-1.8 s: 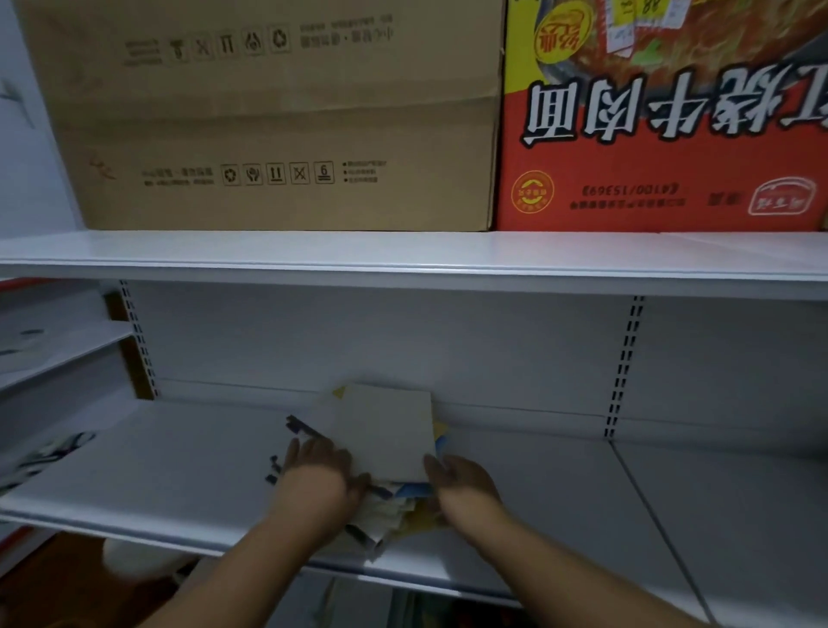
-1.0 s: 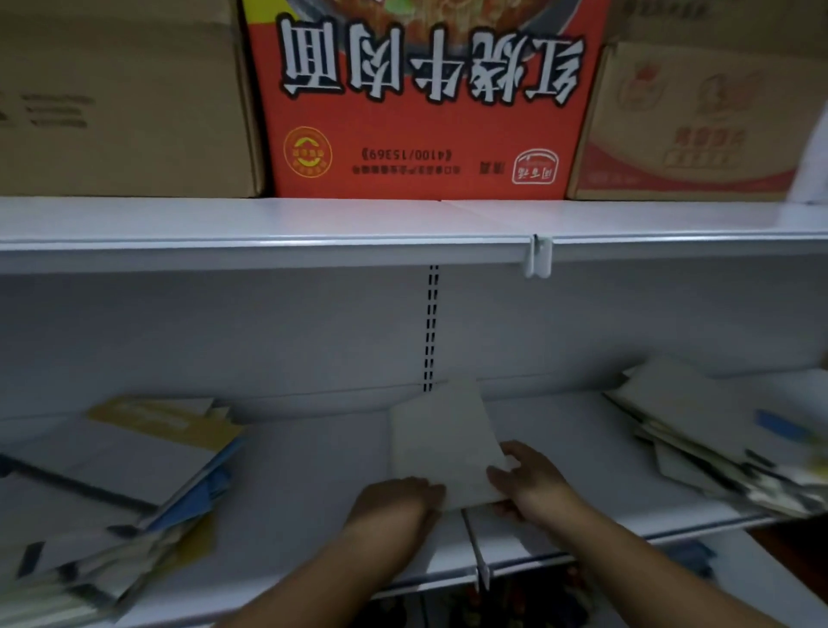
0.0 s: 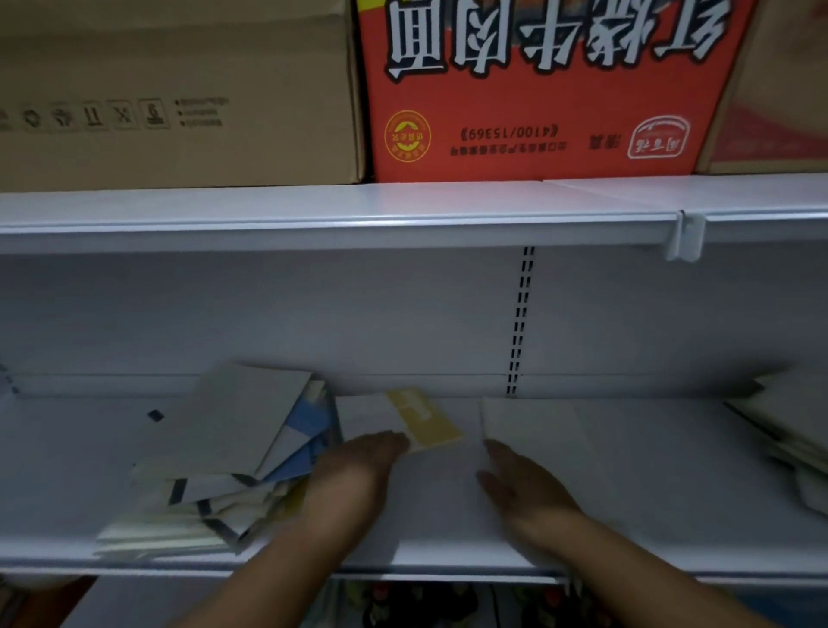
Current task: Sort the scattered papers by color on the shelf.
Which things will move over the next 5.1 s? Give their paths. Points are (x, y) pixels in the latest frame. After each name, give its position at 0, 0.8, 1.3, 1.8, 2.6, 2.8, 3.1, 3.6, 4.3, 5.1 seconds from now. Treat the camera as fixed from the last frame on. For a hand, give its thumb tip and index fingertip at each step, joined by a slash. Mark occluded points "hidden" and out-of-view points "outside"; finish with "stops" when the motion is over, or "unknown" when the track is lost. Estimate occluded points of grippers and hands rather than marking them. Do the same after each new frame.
white notebook with yellow stripe: (395, 425) (421, 449) (421, 449) (421, 449) hidden hidden hidden hidden hidden hidden
plain cream notebook: (226, 422) (238, 455) (524, 455) (528, 454) (536, 461) (536, 461) (536, 461) (536, 461) hidden hidden
white notebook with blue stripe: hidden (217, 414) (217, 414) (227, 427) (413, 447) (405, 445) (419, 464) (419, 464) (419, 464) hidden
plain cream notebook: hidden hidden hidden hidden (224, 426) (238, 428) (246, 435) (466, 423) (541, 444) (541, 444)
white notebook with blue stripe: hidden hidden hidden hidden (263, 451) (263, 451) (263, 451) (263, 451) (252, 446) (410, 442)
left hand: (380, 471)/(401, 462) (263, 537)/(301, 490) (482, 507)/(489, 463) (330, 447)/(315, 404) (382, 471)/(382, 466) (246, 433)/(216, 405) (220, 469)/(187, 432) (418, 448)/(417, 426) (305, 483)/(309, 439) (253, 458)/(197, 446)
right hand: (474, 468)/(481, 435) (330, 463)/(325, 501) (557, 452)/(553, 436) (503, 437)/(504, 424) (460, 472)/(462, 461) (411, 450)/(410, 427) (294, 451)/(301, 458) (518, 437)/(514, 433) (389, 444)/(392, 471) (442, 434)/(451, 440)

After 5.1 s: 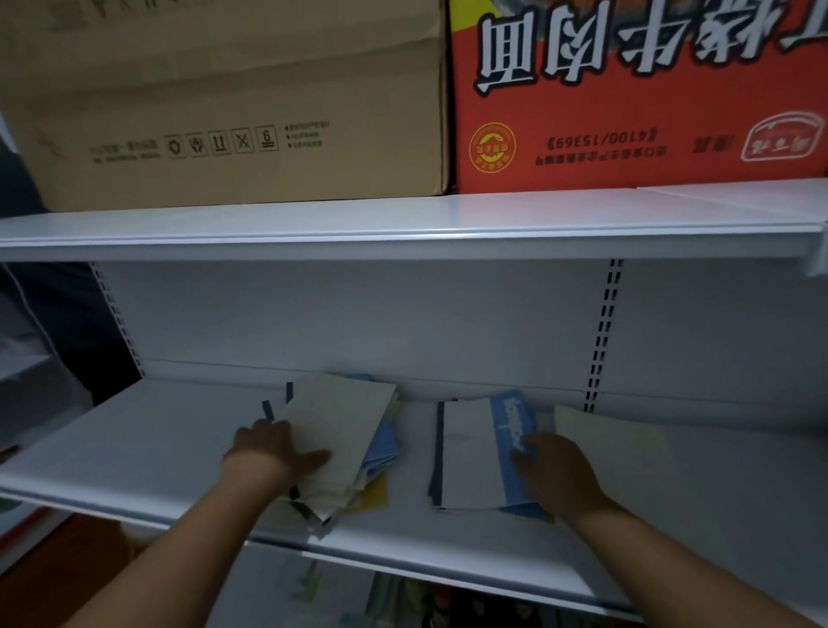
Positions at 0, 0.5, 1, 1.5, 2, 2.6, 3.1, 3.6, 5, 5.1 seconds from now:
plain cream notebook: (334, 427) (457, 410) (627, 479) (611, 500) (611, 500) (611, 500) hidden hidden hidden hidden
white notebook with blue stripe: hidden hidden (344, 420) (486, 456) (480, 454) (480, 454) hidden hidden hidden hidden
plain cream notebook: hidden hidden hidden (322, 438) (342, 459) (615, 450) (648, 477) (642, 480) hidden hidden
white notebook with blue stripe: hidden hidden hidden hidden (303, 405) (374, 420) (484, 452) (472, 434) hidden hidden
plain cream notebook: hidden hidden hidden hidden hidden (301, 440) (301, 440) (360, 439) (630, 476) (635, 475)
white notebook with blue stripe: hidden hidden hidden hidden hidden hidden (305, 423) (305, 423) (483, 455) (485, 456)
left hand: (334, 451)/(285, 434) (388, 404)/(387, 382) (410, 468)/(395, 416) (472, 488)/(467, 452) (314, 470)/(327, 459) (379, 488)/(394, 443) (498, 503)/(492, 439) (354, 525)/(379, 474) (489, 496)/(492, 460) (466, 490)/(464, 447)
right hand: (516, 447)/(523, 454) (510, 422)/(506, 456) (657, 480)/(670, 478) (519, 439)/(519, 441) (381, 463)/(395, 480) (671, 451)/(671, 463) (674, 481)/(700, 470) (429, 418)/(432, 479) (689, 498)/(699, 502) (668, 482)/(680, 466)

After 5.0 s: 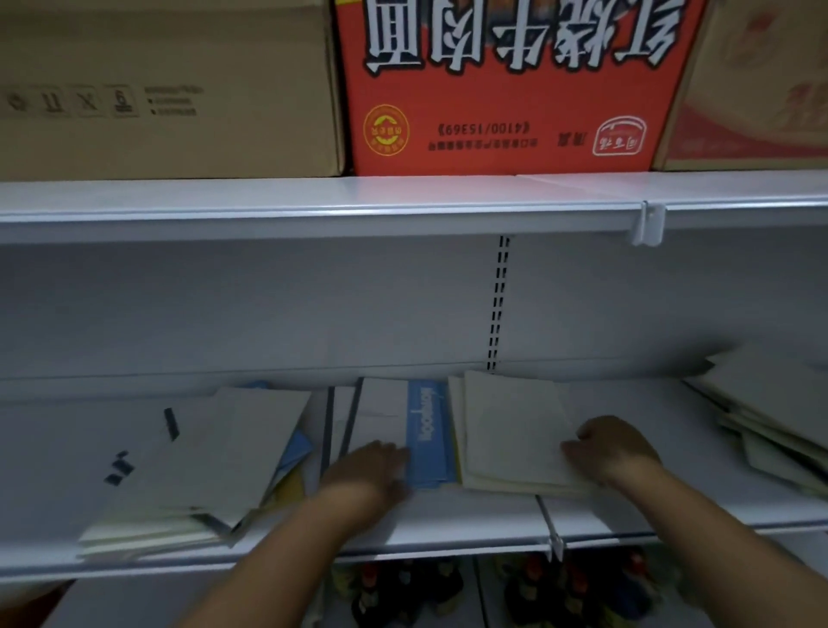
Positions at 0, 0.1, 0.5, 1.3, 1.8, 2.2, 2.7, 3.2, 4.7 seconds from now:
white notebook with blue stripe: (395, 430) (396, 429) (344, 455) (344, 455) hidden hidden hidden hidden hidden
plain cream notebook: (233, 447) (233, 447) (224, 450) (413, 393) (520, 422) (478, 418) (501, 427) (501, 427) hidden
white notebook with blue stripe: hidden hidden hidden (246, 444) (397, 428) (385, 433) (385, 433) hidden hidden
plain cream notebook: hidden hidden hidden hidden (205, 459) (208, 455) (185, 467) (353, 423) (497, 425)
white notebook with blue stripe: hidden hidden hidden hidden hidden hidden (167, 436) (207, 453) (368, 424)
left hand: (406, 470)/(407, 436) (383, 468)/(380, 428) (196, 491)/(192, 506) (293, 482)/(272, 432) (431, 469)/(422, 426) (264, 491)/(226, 440) (159, 517)/(196, 477) (267, 499)/(241, 472) (242, 542)/(253, 517)
right hand: (568, 440)/(576, 443) (553, 430)/(562, 416) (285, 482)/(293, 499) (464, 405)/(454, 407) (557, 445)/(577, 465) (484, 407)/(507, 413) (382, 403)/(410, 456) (402, 432)/(390, 413) (262, 477)/(243, 507)

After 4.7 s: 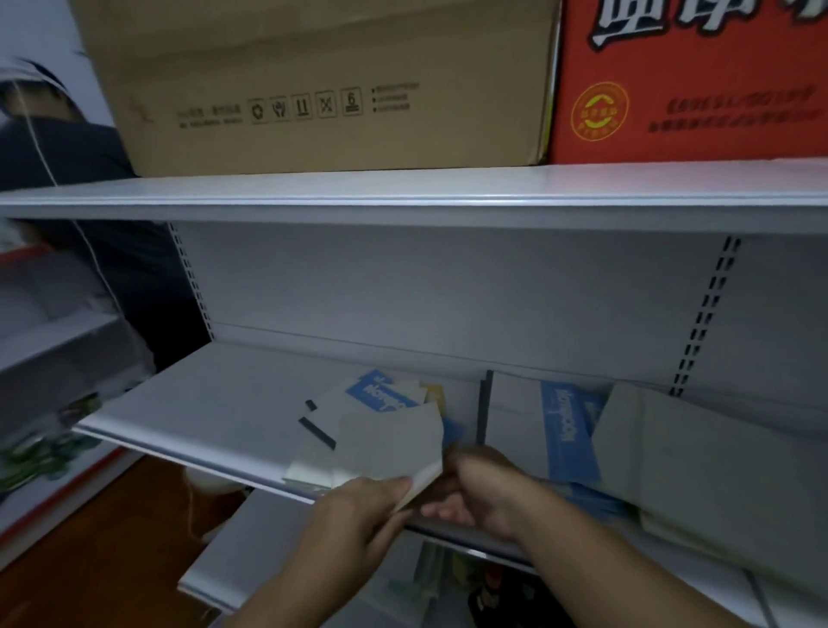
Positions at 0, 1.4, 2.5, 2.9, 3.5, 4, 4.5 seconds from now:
plain cream notebook: (388, 451) (732, 478) hidden hidden hidden hidden hidden
white notebook with blue stripe: (362, 401) (525, 433) (527, 436) hidden hidden hidden hidden
plain cream notebook: hidden (365, 433) (727, 458) (719, 469) (738, 475) stops
white notebook with blue stripe: hidden hidden (394, 437) (549, 433) (535, 437) (535, 437) hidden
plain cream notebook: hidden hidden hidden (379, 441) (340, 452) (403, 347) (552, 348)
white notebook with yellow stripe: hidden (437, 433) (437, 433) (437, 433) (410, 431) (413, 485) (539, 439)
left hand: (415, 513)/(420, 490) (402, 521)/(385, 438) (408, 499)/(400, 466) (537, 462)/(529, 444) (331, 505)/(351, 474) (367, 379)/(382, 368) (517, 380)/(533, 353)
right hand: (428, 455)/(411, 479) (547, 462)/(543, 466) (808, 514)/(784, 501) (789, 519)/(809, 507) (410, 486)/(410, 455) (469, 542)/(437, 512) (599, 438)/(593, 440)

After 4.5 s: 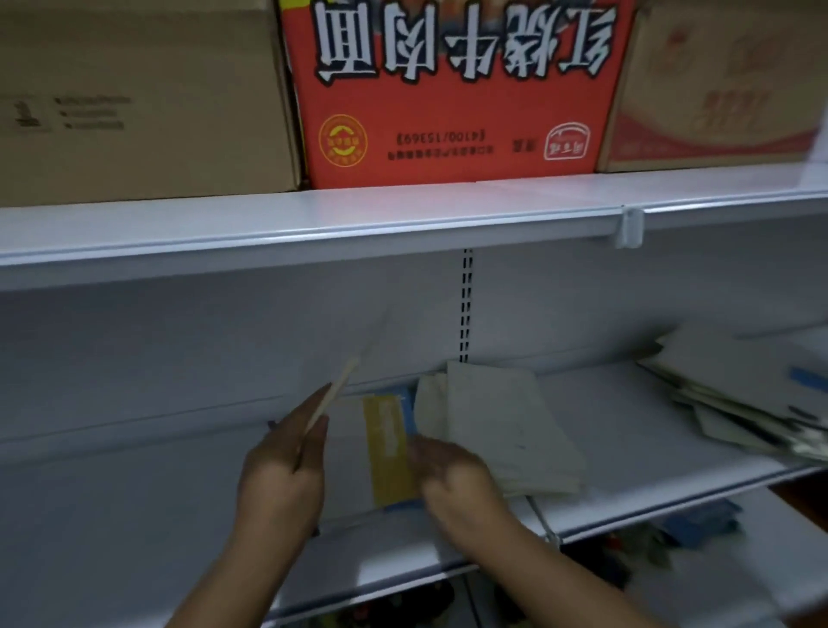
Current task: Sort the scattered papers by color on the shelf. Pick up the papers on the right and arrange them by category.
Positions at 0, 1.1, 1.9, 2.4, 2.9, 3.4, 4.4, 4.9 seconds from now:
plain cream notebook: (347, 369) (523, 410) (494, 423) (501, 408) (553, 389) stops
white notebook with yellow stripe: (362, 456) (421, 429) stops
plain cream notebook: (724, 369) (724, 369) (724, 369) (724, 369) (727, 368) (701, 382) (785, 366) (597, 407)
white notebook with blue stripe: hidden hidden (804, 390) (804, 390) (793, 400) (784, 409) outside (765, 342)
left hand: (317, 412)/(328, 380) (470, 385)/(430, 384) (476, 418)/(437, 399) unknown
right hand: (406, 438)/(406, 439) (566, 417)/(546, 405) (524, 419)/(507, 385) (537, 418)/(526, 394) (777, 323)/(767, 316) (811, 378)/(800, 371) outside (787, 346)/(787, 337)

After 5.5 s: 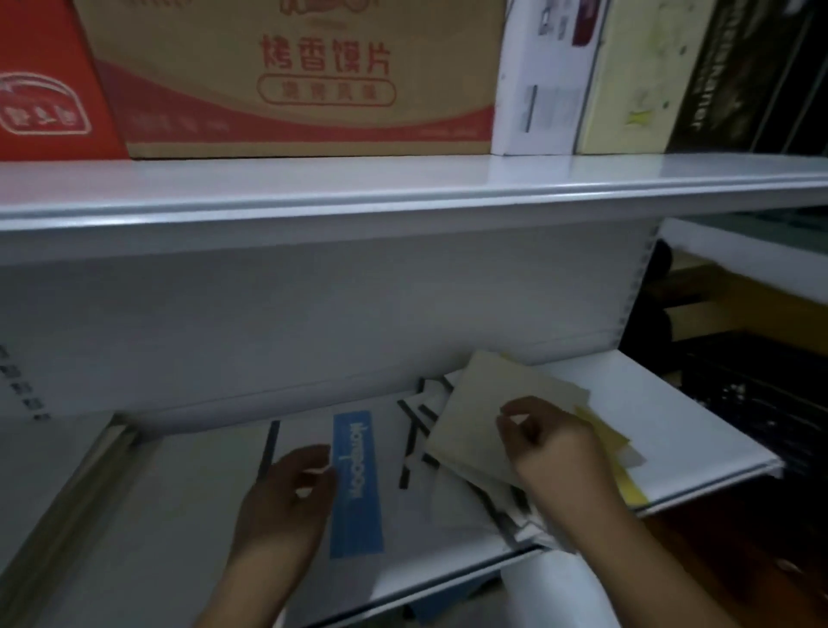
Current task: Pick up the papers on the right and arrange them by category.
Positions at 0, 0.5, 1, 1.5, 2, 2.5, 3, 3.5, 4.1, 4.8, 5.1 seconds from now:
plain cream notebook: (505, 417) (488, 428) (176, 500) (174, 512) (174, 512) hidden hidden hidden hidden hidden hidden
white notebook with yellow stripe: hidden (576, 443) (406, 407) (329, 488) (329, 488) (329, 488) (329, 488) hidden hidden hidden hidden
plain cream notebook: hidden hidden hidden (512, 423) (515, 420) (178, 475) (155, 509) (178, 508) (178, 508) hidden hidden
white notebook with yellow stripe: hidden hidden hidden (581, 459) (587, 459) (514, 431) (479, 412) (330, 476) (332, 481) hidden hidden
white notebook with yellow stripe: hidden hidden hidden hidden hidden (535, 426) (535, 426) (535, 426) (551, 442) (340, 461) (332, 483)
plain cream notebook: hidden hidden hidden hidden hidden hidden hidden (452, 446) (465, 438) (152, 483) (180, 511)
left hand: (336, 468)/(338, 452) (423, 421)/(422, 433) (81, 538)/(81, 530) (304, 475)/(323, 472) (463, 428)/(431, 414) (125, 525)/(102, 520) (190, 548)/(185, 575) (196, 567)/(200, 586) (459, 441)/(444, 443) (80, 547)/(77, 537) (148, 539)/(105, 526)
right hand: (500, 422)/(499, 414) (566, 453)/(598, 439) (464, 416)/(458, 413) (401, 471)/(414, 439) (561, 465)/(589, 435) (536, 472)/(571, 448) (472, 433)/(475, 458) (264, 518)/(274, 544) (540, 457)/(592, 443) (391, 447)/(387, 430) (376, 447)/(378, 426)

